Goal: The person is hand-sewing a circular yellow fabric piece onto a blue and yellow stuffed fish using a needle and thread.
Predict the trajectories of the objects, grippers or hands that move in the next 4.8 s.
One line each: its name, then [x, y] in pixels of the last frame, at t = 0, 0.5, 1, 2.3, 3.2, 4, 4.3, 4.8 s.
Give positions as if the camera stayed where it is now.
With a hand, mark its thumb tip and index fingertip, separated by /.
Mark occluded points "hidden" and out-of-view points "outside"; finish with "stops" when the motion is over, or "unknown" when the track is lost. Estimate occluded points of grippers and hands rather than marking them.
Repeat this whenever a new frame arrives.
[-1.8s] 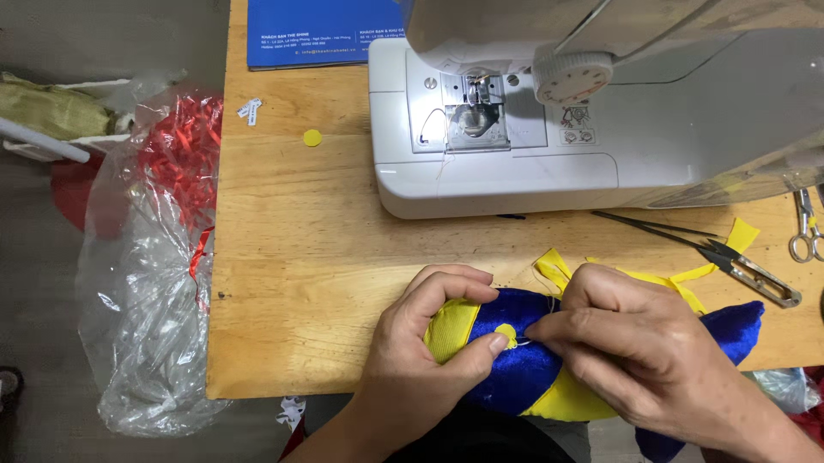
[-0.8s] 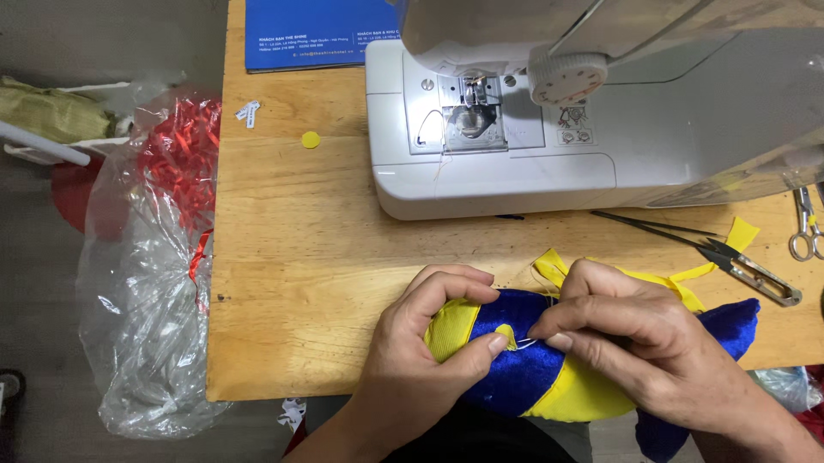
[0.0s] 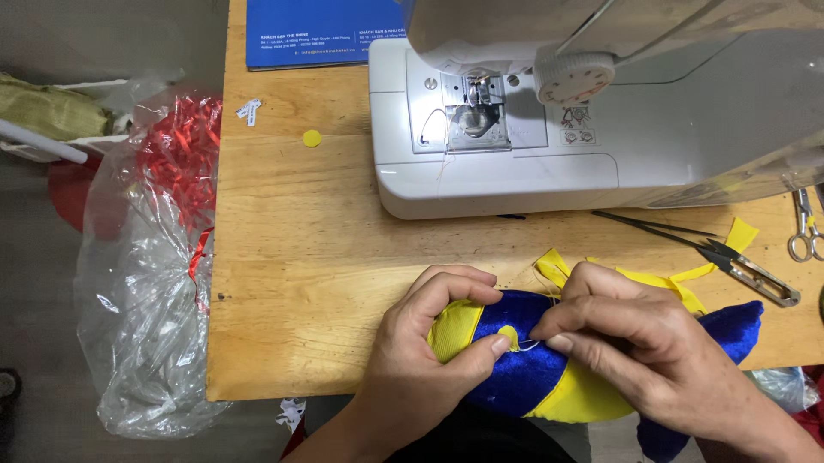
blue and yellow stuffed fish: [563, 367] [563, 365] [564, 365] [562, 368] [565, 385] [575, 387] [583, 388] [590, 394]
yellow fabric circle: [507, 337] [510, 337] [511, 336] [511, 338] [515, 351] [517, 357] [515, 363] [521, 377]
needle with white thread: [527, 340] [524, 341] [527, 338] [522, 342] [528, 339] [549, 379] [719, 382] [567, 316]
left hand: [501, 337]/[492, 301] [506, 337]/[494, 300] [503, 336]/[494, 302] [505, 339]/[494, 303] [515, 355]/[500, 306] [513, 357]/[504, 312] [507, 362]/[500, 316] [512, 376]/[508, 322]
right hand: [558, 339]/[531, 341] [552, 342]/[527, 341] [556, 335]/[533, 344] [544, 337]/[529, 351] [548, 345]/[534, 331] [540, 438]/[559, 381] outside/[789, 364] [595, 317]/[580, 310]

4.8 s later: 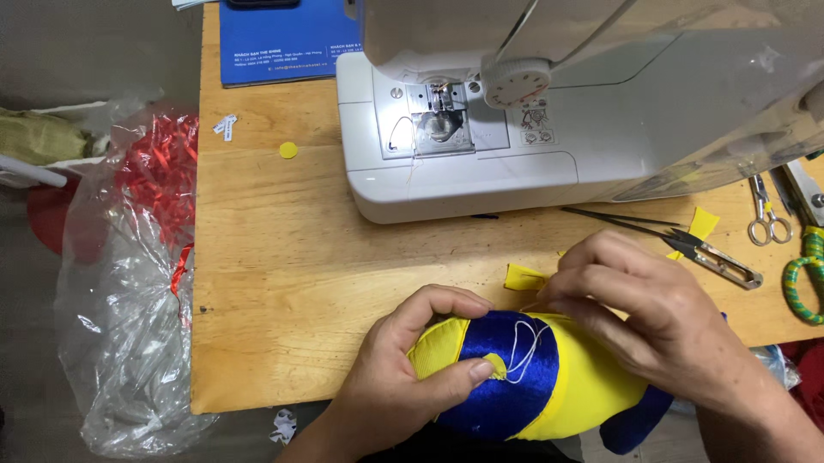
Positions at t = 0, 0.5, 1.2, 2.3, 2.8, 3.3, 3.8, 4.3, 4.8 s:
blue and yellow stuffed fish: [558, 377] [560, 379] [566, 384] [556, 384] [541, 379] [515, 365] [501, 382] [466, 381] [459, 402]
yellow fabric circle: [493, 367] [496, 371] [506, 374] [496, 368] [489, 353] [457, 330] [452, 335] [447, 305] [439, 331]
needle with white thread: [534, 306] [539, 330] [536, 337] [773, 233] [679, 252] [792, 256] [500, 317] [472, 317] [480, 323]
left hand: [484, 365]/[480, 315] [486, 369]/[484, 317] [494, 372]/[492, 313] [488, 366]/[482, 307] [479, 356]/[465, 279] [447, 326]/[441, 265] [410, 317]/[386, 262] [405, 310]/[350, 245] [401, 332]/[360, 257]
right hand: [560, 305]/[547, 299] [554, 330]/[541, 331] [544, 334]/[532, 344] [768, 241]/[768, 239] [739, 274]/[717, 269] outside [522, 335]/[504, 324] [494, 332]/[484, 323] [492, 339]/[487, 324]

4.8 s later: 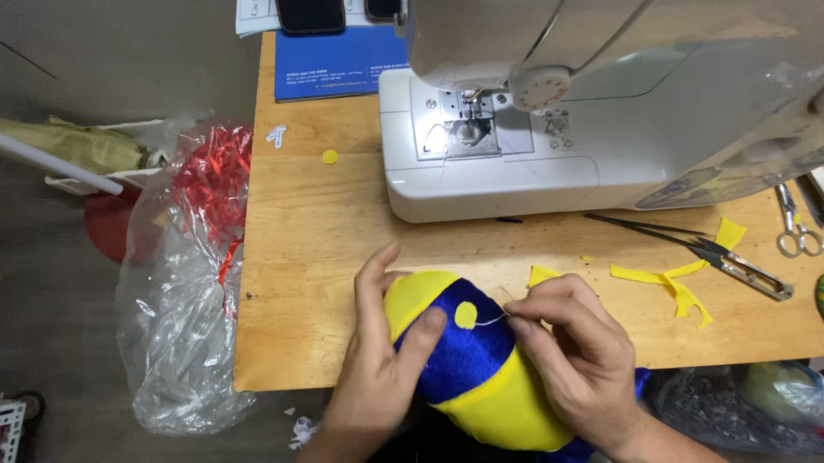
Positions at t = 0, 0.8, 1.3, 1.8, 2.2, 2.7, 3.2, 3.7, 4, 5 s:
blue and yellow stuffed fish: [484, 381] [468, 372] [464, 395] [466, 387] [467, 386] [470, 385] [474, 387] [478, 386] [479, 386] [484, 383]
yellow fabric circle: [466, 315] [458, 303] [451, 324] [450, 326] [450, 331] [450, 329] [453, 333] [457, 333] [459, 333] [464, 330]
needle with white thread: [505, 309] [483, 312] [472, 339] [478, 329] [473, 333] [471, 333] [470, 336] [473, 337] [474, 336] [478, 332]
left hand: [432, 312]/[395, 248] [418, 329]/[445, 298] [445, 333]/[450, 303] [439, 321]/[412, 318] [443, 321]/[393, 291] [444, 321]/[395, 290] [450, 323]/[401, 294] [455, 324]/[404, 293] stops
right hand: [516, 324]/[511, 309] [493, 322]/[485, 311] [489, 354]/[478, 341] [503, 342]/[486, 325] [498, 342]/[479, 332] [496, 345]/[479, 333] [492, 349]/[476, 339] [490, 349]/[482, 344] [492, 347]/[484, 341] [496, 342]/[485, 337]

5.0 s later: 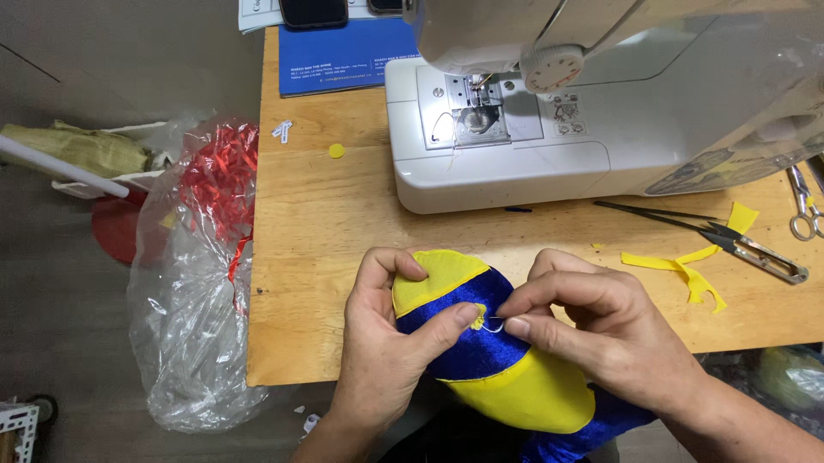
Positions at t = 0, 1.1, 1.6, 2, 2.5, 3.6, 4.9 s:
blue and yellow stuffed fish: [500, 368] [504, 366] [505, 364] [505, 363] [511, 362] [514, 362] [514, 350]
yellow fabric circle: [478, 316] [483, 315] [484, 313] [485, 313] [495, 312] [498, 313] [481, 305]
needle with white thread: [492, 318] [497, 317] [499, 317] [496, 314] [510, 314] [510, 316] [619, 223]
left hand: [473, 309]/[420, 278] [478, 308]/[422, 278] [479, 307]/[426, 277] [482, 307]/[427, 277] [483, 312]/[429, 278] [491, 312]/[435, 275] [469, 305]/[420, 271]
right hand: [510, 327]/[499, 323] [518, 324]/[505, 323] [519, 321]/[507, 318] [514, 320]/[504, 317] [530, 321]/[515, 317] [528, 323]/[517, 319] [645, 210]/[664, 197]

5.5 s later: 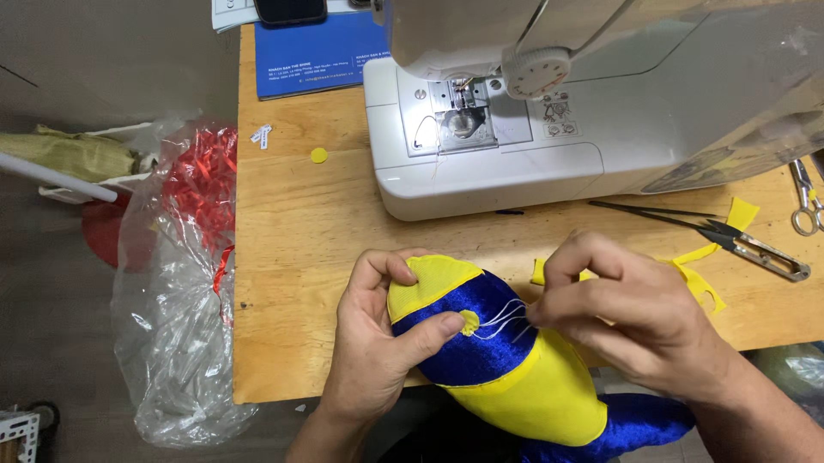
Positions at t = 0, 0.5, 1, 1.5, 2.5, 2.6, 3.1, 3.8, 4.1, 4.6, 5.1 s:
blue and yellow stuffed fish: [505, 367] [508, 368] [513, 370] [512, 365] [508, 359] [506, 355] [489, 354] [379, 400] [372, 392] [368, 404] [366, 407]
yellow fabric circle: [469, 322] [475, 324] [481, 323] [476, 316] [473, 302] [472, 295] [469, 283] [420, 328] [404, 318] [395, 345] [395, 346]
needle with white thread: [528, 310] [512, 310] [544, 339] [598, 351] [634, 288] [637, 284] [529, 324] [498, 349] [444, 349] [420, 358] [413, 352]
left hand: [457, 322]/[407, 283] [463, 325]/[412, 285] [468, 323]/[418, 285] [463, 315]/[415, 281] [445, 294]/[410, 267] [435, 284]/[409, 258] [472, 345]/[403, 234] [381, 379]/[403, 294] [394, 305]/[371, 247] [393, 332]/[376, 257] [394, 333]/[375, 259]
right hand: [551, 316]/[532, 313] [543, 318]/[518, 322] [549, 347]/[514, 332] [718, 361]/[714, 374] unknown

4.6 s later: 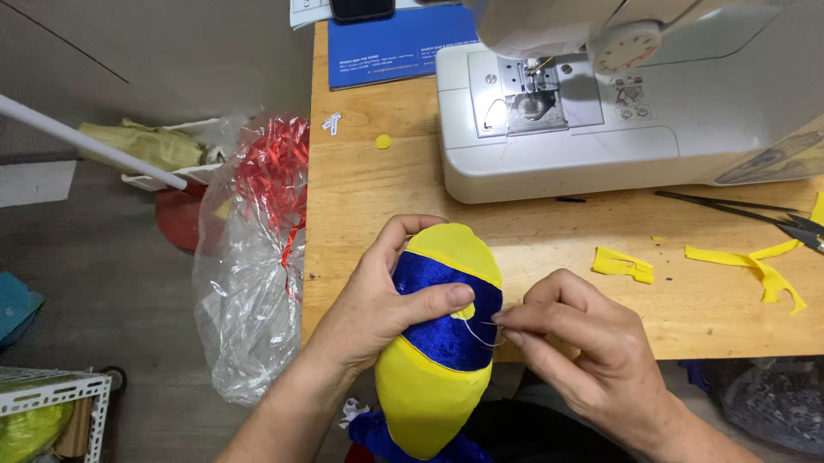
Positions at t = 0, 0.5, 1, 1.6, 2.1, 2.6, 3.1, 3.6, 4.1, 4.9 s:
right hand: [517, 334]/[495, 318] [509, 329]/[489, 314] [501, 335]/[486, 321] [500, 334]/[486, 323] [503, 335]/[485, 319] [498, 331]/[488, 328] [503, 329]/[487, 327] [499, 332]/[488, 328] [496, 330]/[487, 328] [504, 320]/[506, 314]

